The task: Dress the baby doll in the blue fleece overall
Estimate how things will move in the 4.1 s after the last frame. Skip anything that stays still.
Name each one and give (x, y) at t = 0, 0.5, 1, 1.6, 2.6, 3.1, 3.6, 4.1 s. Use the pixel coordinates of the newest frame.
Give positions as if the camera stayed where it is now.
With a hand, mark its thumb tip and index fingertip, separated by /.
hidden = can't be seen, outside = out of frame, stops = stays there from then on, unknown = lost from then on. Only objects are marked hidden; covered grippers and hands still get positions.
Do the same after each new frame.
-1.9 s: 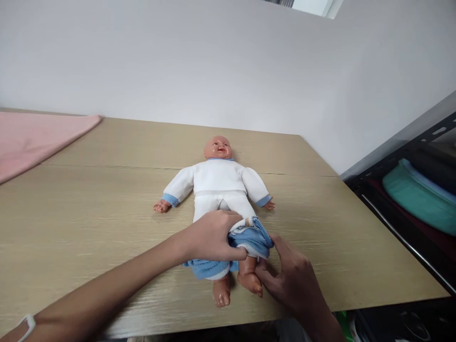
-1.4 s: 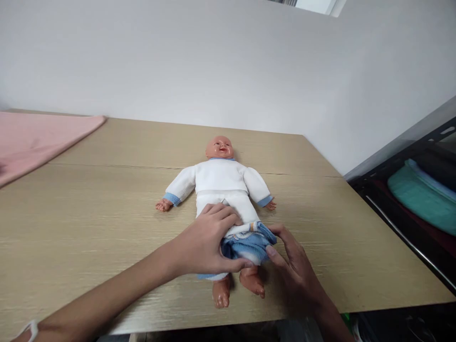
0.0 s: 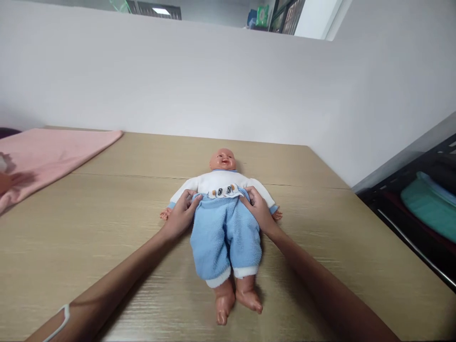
blue fleece overall: (226, 230) (225, 228) (223, 232) (220, 226) (222, 224) stops
left hand: (204, 194)/(198, 199) (199, 199)/(197, 206) (195, 203)/(191, 209) (195, 194)/(194, 200) (201, 185)/(195, 192) (199, 201)/(201, 201) (199, 189)/(204, 190) (196, 200)/(199, 197)
right hand: (239, 194)/(241, 194) (247, 195)/(244, 195) (246, 201)/(243, 203) (244, 195)/(240, 191) (232, 185)/(232, 186) (245, 198)/(243, 199) (251, 192)/(246, 193) (248, 198)/(244, 199)

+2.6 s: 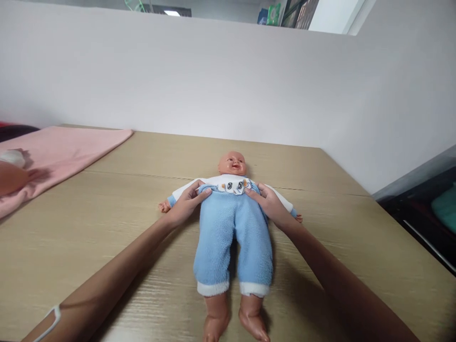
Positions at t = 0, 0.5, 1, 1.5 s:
left hand: (213, 188)/(205, 194) (210, 204)/(211, 203) (210, 191)/(214, 192) (206, 202)/(209, 199)
right hand: (245, 189)/(244, 189) (258, 202)/(255, 204) (264, 196)/(258, 197) (261, 203)/(256, 204)

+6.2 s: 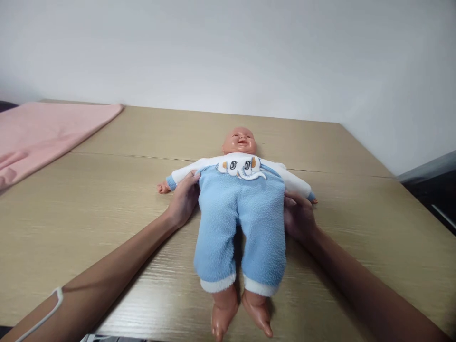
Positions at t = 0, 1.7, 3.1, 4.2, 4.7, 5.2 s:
left hand: (203, 172)/(205, 175) (202, 174)/(200, 175) (191, 163)/(192, 169) (218, 151)/(215, 154) unknown

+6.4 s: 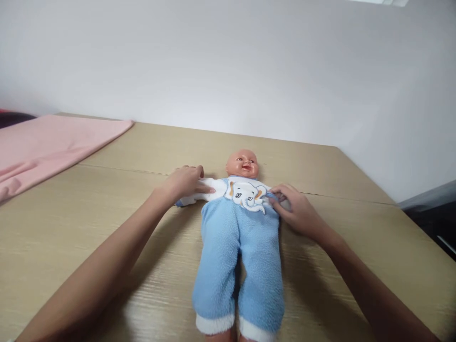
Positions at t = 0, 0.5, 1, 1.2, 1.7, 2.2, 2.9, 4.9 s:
left hand: (212, 189)/(201, 179) (274, 203)/(271, 192) (280, 207)/(275, 201) (285, 208)/(279, 203) (284, 208)/(280, 202) (285, 193)/(275, 190) (274, 194)/(269, 193) (255, 180)/(259, 178)
right hand: (268, 199)/(268, 198) (300, 226)/(298, 208) (304, 217)/(319, 200) (294, 206)/(310, 189) (277, 201)/(284, 187) (273, 210)/(271, 193) (283, 198)/(283, 201) unknown

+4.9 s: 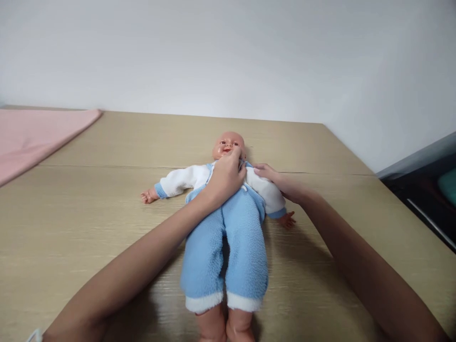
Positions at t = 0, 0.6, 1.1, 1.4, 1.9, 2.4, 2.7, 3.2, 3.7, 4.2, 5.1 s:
left hand: (241, 164)/(244, 161) (247, 166)/(244, 160) (197, 191)/(195, 196) (193, 187)/(190, 196) (200, 192)/(195, 199) (202, 194)/(193, 194) (202, 195)/(197, 196) (201, 196)/(187, 195) (203, 198)/(192, 200) (200, 195)/(183, 193) (259, 187)/(256, 171)

